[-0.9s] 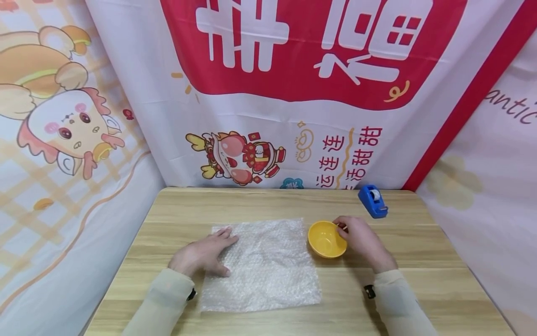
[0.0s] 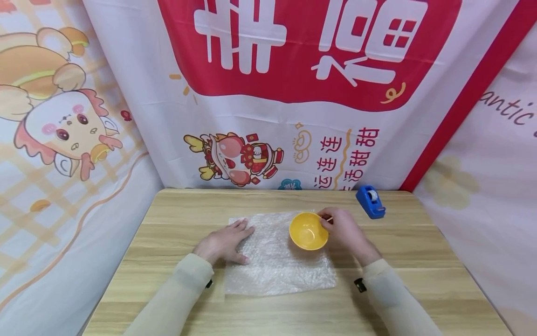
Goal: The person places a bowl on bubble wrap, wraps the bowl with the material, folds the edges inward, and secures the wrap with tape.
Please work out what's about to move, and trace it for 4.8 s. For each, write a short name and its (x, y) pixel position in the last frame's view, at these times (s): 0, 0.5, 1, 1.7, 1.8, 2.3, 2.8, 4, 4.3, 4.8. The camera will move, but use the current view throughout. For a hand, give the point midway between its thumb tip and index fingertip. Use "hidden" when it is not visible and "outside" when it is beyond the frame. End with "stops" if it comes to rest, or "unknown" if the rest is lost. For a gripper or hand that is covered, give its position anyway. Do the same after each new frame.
yellow bowl: (309, 232) (292, 240) (285, 241) (283, 239) (283, 239) (283, 239) (283, 239) (279, 238) stops
right hand: (314, 219) (297, 227) (291, 228) (301, 222) (304, 222) (309, 226) (308, 233) (320, 253) (321, 256) (313, 246)

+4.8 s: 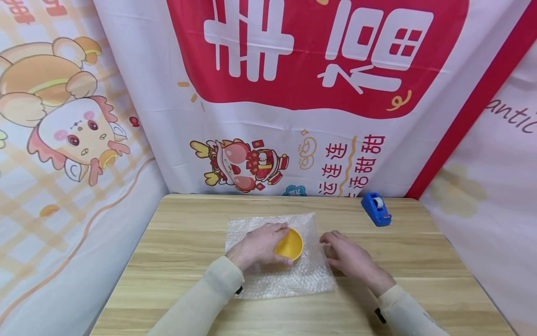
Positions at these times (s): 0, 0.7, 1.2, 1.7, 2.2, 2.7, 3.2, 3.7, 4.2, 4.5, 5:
clear bubble wrap sheet: (276, 255) (274, 256) (272, 256) (269, 256) (268, 256) (268, 256) (267, 256) (266, 250) (265, 249) (265, 249) (265, 242)
right hand: (318, 253) (310, 256) (308, 263) (302, 247) (296, 238) (291, 237) (289, 240) (289, 240) (290, 253) (291, 253) (285, 260)

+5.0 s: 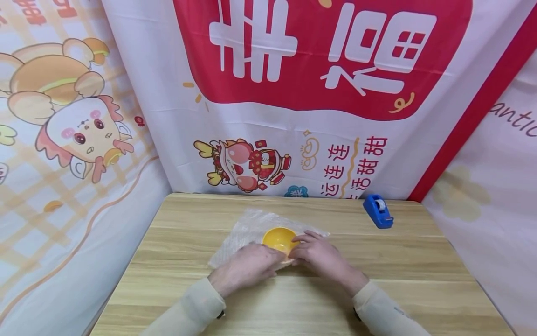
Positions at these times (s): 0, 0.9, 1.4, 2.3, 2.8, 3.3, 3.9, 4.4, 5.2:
right hand: (287, 260) (317, 237) (319, 241) (318, 229) (310, 226) (299, 225) (298, 233) (287, 239) (285, 250)

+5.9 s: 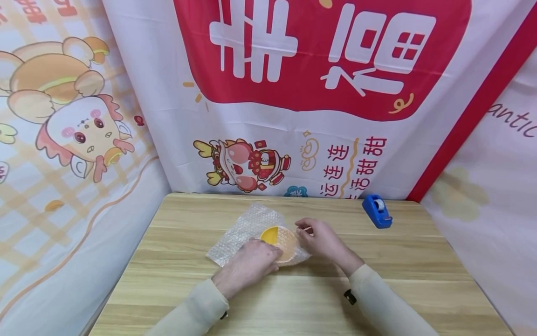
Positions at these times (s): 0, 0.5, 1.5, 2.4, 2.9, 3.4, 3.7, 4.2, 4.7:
yellow bowl: (278, 245) (277, 244) (275, 244) (273, 241) (273, 241) (273, 241) (273, 242) (271, 240) (268, 240)
left hand: (273, 263) (274, 260) (278, 253) (275, 258) (274, 261) (276, 253) (276, 251) (280, 253) (273, 249)
right hand: (292, 229) (286, 234) (296, 253) (285, 249) (281, 250) (282, 249) (282, 247) (282, 249) (281, 243)

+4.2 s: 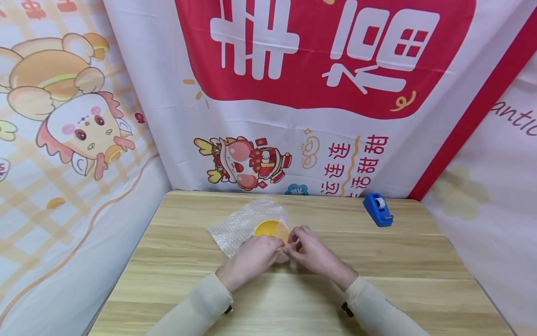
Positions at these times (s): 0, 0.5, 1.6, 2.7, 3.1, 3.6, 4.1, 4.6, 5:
clear bubble wrap sheet: (257, 231) (257, 229) (269, 227) (276, 230) (276, 231) (275, 231) (278, 234) stops
left hand: (281, 251) (274, 247) (266, 257) (263, 251) (252, 251) (253, 251) (257, 258) (259, 260) (261, 261)
right hand: (283, 247) (282, 241) (272, 250) (276, 253) (276, 252) (274, 254) (274, 242) (274, 246) (276, 248)

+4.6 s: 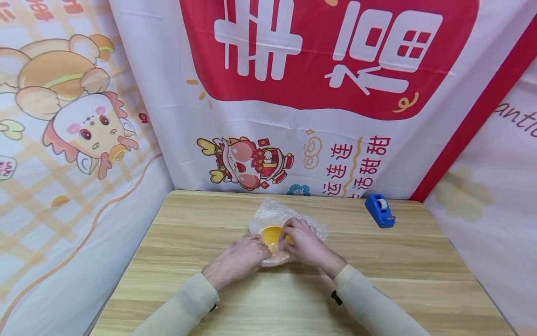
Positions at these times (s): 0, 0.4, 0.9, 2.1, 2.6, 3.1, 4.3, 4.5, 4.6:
left hand: (261, 260) (263, 261) (257, 253) (264, 254) (271, 265) stops
right hand: (276, 246) (278, 248) (279, 244) (278, 244) (278, 242) (307, 225) (325, 226) (321, 222) (318, 224)

